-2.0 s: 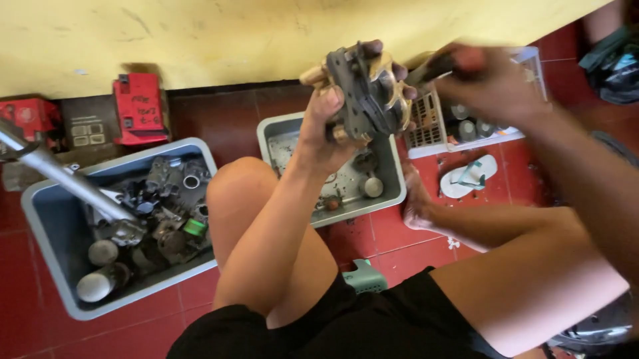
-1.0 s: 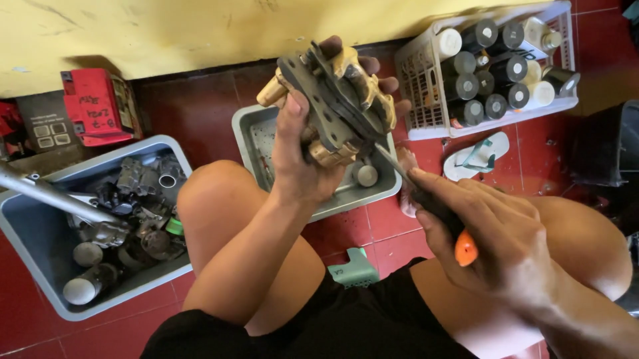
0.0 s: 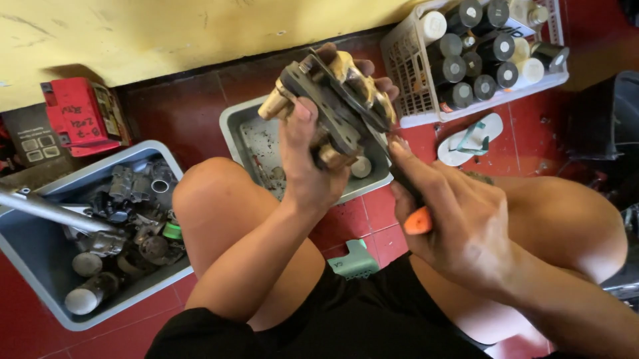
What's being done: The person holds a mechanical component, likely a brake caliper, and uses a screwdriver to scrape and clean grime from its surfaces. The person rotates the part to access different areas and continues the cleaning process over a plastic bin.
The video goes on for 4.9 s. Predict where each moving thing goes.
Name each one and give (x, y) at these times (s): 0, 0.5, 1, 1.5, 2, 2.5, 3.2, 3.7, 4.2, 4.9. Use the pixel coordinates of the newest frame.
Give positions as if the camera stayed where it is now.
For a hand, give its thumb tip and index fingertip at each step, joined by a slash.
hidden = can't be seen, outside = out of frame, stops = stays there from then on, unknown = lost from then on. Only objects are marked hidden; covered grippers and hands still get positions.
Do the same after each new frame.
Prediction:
gold brake caliper with black pads: (332, 106) (323, 110) (323, 120) (346, 123) (352, 123) (282, 89) (303, 97) (330, 113) (331, 116) (320, 104)
black and orange screwdriver: (401, 178) (392, 170) (383, 167) (384, 171) (385, 174) (403, 159) (372, 160) (372, 151) (373, 163) (366, 155)
left hand: (306, 110)/(335, 52) (275, 105)/(329, 58) (311, 124)/(319, 80) (332, 128)/(339, 87) (346, 128)/(361, 85) (230, 80)/(283, 38) (265, 91)/(300, 52) (298, 115)/(333, 72) (301, 104)/(351, 72) (285, 91)/(332, 56)
right hand: (399, 181)/(399, 148) (385, 183)/(392, 159) (393, 194)/(386, 164) (393, 195)/(404, 179) (394, 204)/(405, 189) (392, 194)/(400, 174) (380, 184)/(386, 166) (378, 168)/(399, 168) (382, 183)/(396, 169) (367, 176)/(382, 154)

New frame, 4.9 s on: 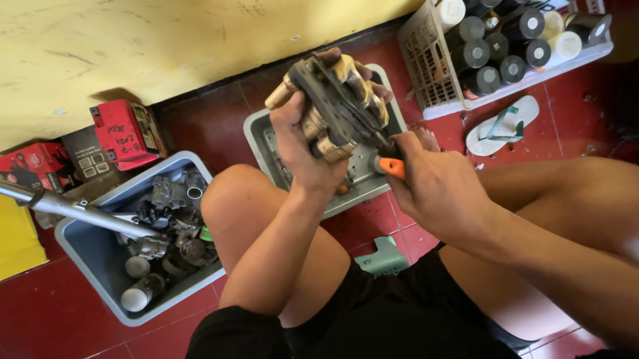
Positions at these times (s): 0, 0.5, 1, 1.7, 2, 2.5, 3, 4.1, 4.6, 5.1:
gold brake caliper with black pads: (330, 105) (301, 100) (313, 104) (336, 113) (340, 114) (343, 110) (329, 102) (366, 136) (305, 100) (321, 106)
black and orange screwdriver: (384, 150) (383, 151) (382, 150) (390, 154) (392, 154) (396, 156) (393, 153) (422, 145) (381, 178) (380, 173)
left hand: (296, 95)/(339, 57) (264, 94)/(299, 52) (277, 97)/(312, 58) (303, 114)/(337, 69) (308, 117)/(339, 72) (315, 103)/(350, 65) (300, 99)/(332, 61) (320, 86)/(393, 75) (252, 98)/(283, 54) (264, 102)/(307, 59)
right hand: (387, 171)/(400, 147) (391, 175)/(401, 153) (392, 173)/(401, 152) (390, 173)/(418, 166) (396, 175)/(413, 168) (405, 174)/(424, 167) (393, 172)/(413, 161) (411, 155)/(395, 110) (390, 210)/(382, 170) (382, 196)/(376, 164)

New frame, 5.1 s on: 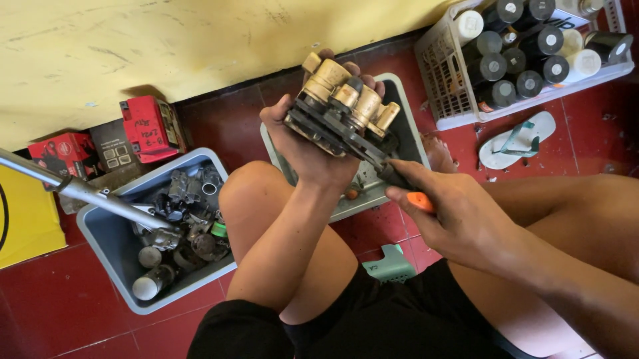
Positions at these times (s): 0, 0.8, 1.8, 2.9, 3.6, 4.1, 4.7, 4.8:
gold brake caliper with black pads: (339, 107) (343, 111) (367, 105) (329, 102) (316, 103) (312, 104) (317, 99) (323, 97)
black and orange screwdriver: (391, 176) (382, 175) (401, 167) (387, 180) (382, 189) (385, 193) (415, 178) (407, 175)
left hand: (286, 100)/(330, 61) (289, 102)/(331, 67) (329, 89)/(355, 56) (276, 86)/(317, 54) (261, 84)/(306, 51) (259, 85)/(303, 53) (253, 87)/(307, 46) (262, 88)/(309, 48)
right hand: (392, 198)/(388, 167) (375, 189)/(370, 194) (390, 185)/(399, 174) (382, 200)/(400, 193) (383, 211)/(384, 184) (385, 215)/(380, 191) (406, 197)/(411, 171) (402, 199)/(401, 171)

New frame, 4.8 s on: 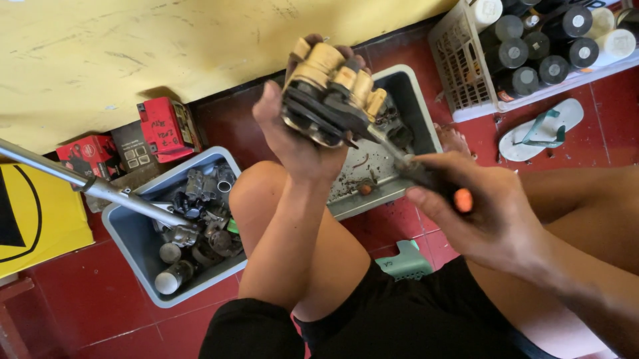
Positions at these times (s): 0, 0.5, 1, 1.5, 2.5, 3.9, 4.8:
gold brake caliper with black pads: (330, 93) (345, 116) (362, 117) (358, 114) (372, 122) (376, 138) (392, 143)
black and orange screwdriver: (419, 171) (404, 183) (409, 179) (411, 178) (420, 179) (426, 184) (439, 183)
left hand: (269, 87)/(315, 43) (324, 134)/(346, 74) (345, 123)/(369, 74) (326, 121)/(350, 73) (356, 128)/(383, 80) (347, 150)/(376, 102) (386, 154)/(407, 102)
right hand: (415, 195)/(413, 166) (401, 204)/(401, 179) (402, 195)/(413, 185) (398, 191)/(409, 187) (411, 200)/(421, 184) (413, 202)/(429, 202) (422, 196)/(447, 204)

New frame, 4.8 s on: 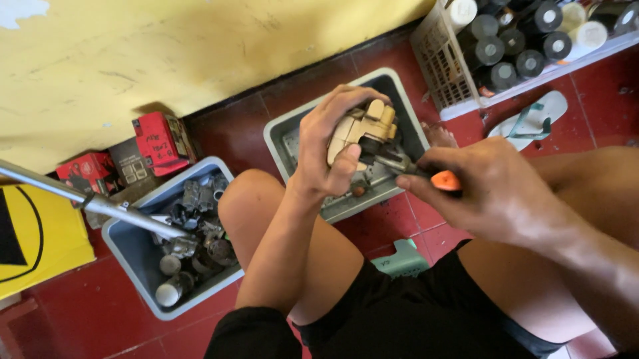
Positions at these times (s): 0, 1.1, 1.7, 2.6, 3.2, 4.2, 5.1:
gold brake caliper with black pads: (364, 136) (353, 127) (385, 145) (308, 105) (316, 100) (305, 106) (297, 107)
black and orange screwdriver: (416, 173) (426, 132) (451, 133) (388, 153) (381, 161) (376, 172) (375, 176)
left hand: (358, 145)/(376, 97) (286, 100)/(327, 89) (345, 130)/(418, 126) (279, 109)/(310, 52) (292, 106)/(320, 62) (276, 115)/(314, 59) (264, 112)/(299, 66)
right hand: (401, 187)/(426, 193) (392, 159)/(406, 136) (428, 128)/(432, 110) (386, 176)/(388, 142) (377, 180)/(376, 155) (366, 199)/(370, 182) (368, 198)/(389, 188)

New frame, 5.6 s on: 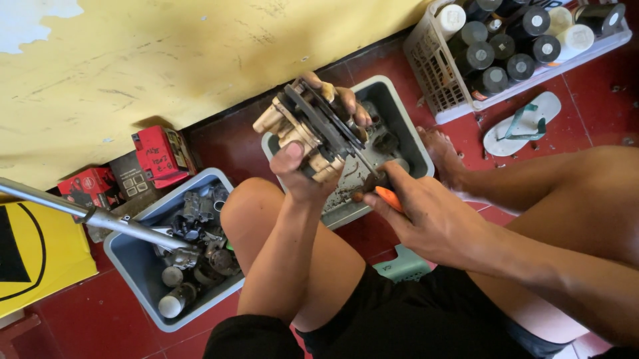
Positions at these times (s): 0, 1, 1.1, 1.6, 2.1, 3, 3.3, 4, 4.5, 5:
gold brake caliper with black pads: (313, 128) (321, 129) (311, 123) (296, 128) (329, 133) (312, 123) (328, 137) (340, 150) (301, 128) (322, 161)
black and orange screwdriver: (375, 177) (384, 175) (382, 174) (390, 185) (402, 183) (439, 175) (410, 188) (408, 191) (451, 123) (479, 150)
left hand: (299, 146)/(322, 91) (309, 147)/(331, 80) (307, 143)/(317, 76) (291, 150)/(315, 74) (333, 162)/(341, 85) (313, 138)/(323, 74) (323, 167)/(352, 95) (344, 179)/(365, 107) (281, 131)/(306, 91) (292, 165)/(347, 99)
right hand: (365, 202)/(382, 196) (387, 197)/(385, 176) (375, 192)/(374, 171) (400, 201)/(382, 162) (381, 203)/(380, 157) (426, 203)/(413, 143) (406, 215)/(387, 161) (397, 219)/(380, 169) (432, 154)/(453, 112) (417, 175)/(458, 117)

